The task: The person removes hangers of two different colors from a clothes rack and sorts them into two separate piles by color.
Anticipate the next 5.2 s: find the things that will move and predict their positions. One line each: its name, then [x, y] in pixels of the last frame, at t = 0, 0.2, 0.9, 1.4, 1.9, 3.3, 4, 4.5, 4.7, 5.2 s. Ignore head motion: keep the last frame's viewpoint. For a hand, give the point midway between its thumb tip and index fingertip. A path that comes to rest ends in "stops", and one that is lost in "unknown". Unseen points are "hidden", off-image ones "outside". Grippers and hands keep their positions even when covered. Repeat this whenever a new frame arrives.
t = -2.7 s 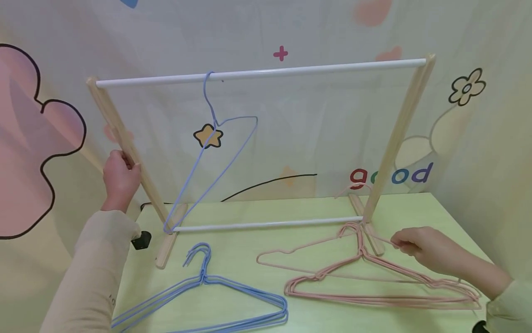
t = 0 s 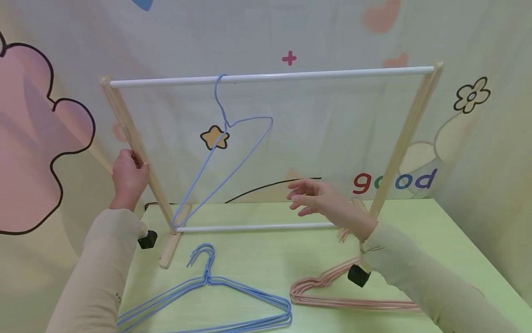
blue wire hanger: [225, 155] [225, 155] [225, 155] [223, 155] [240, 178] [222, 288] [205, 299] [207, 303] stops
right hand: [291, 191] [267, 183] [216, 158] [218, 153] [246, 193] [258, 259] [238, 273] [242, 277] stops

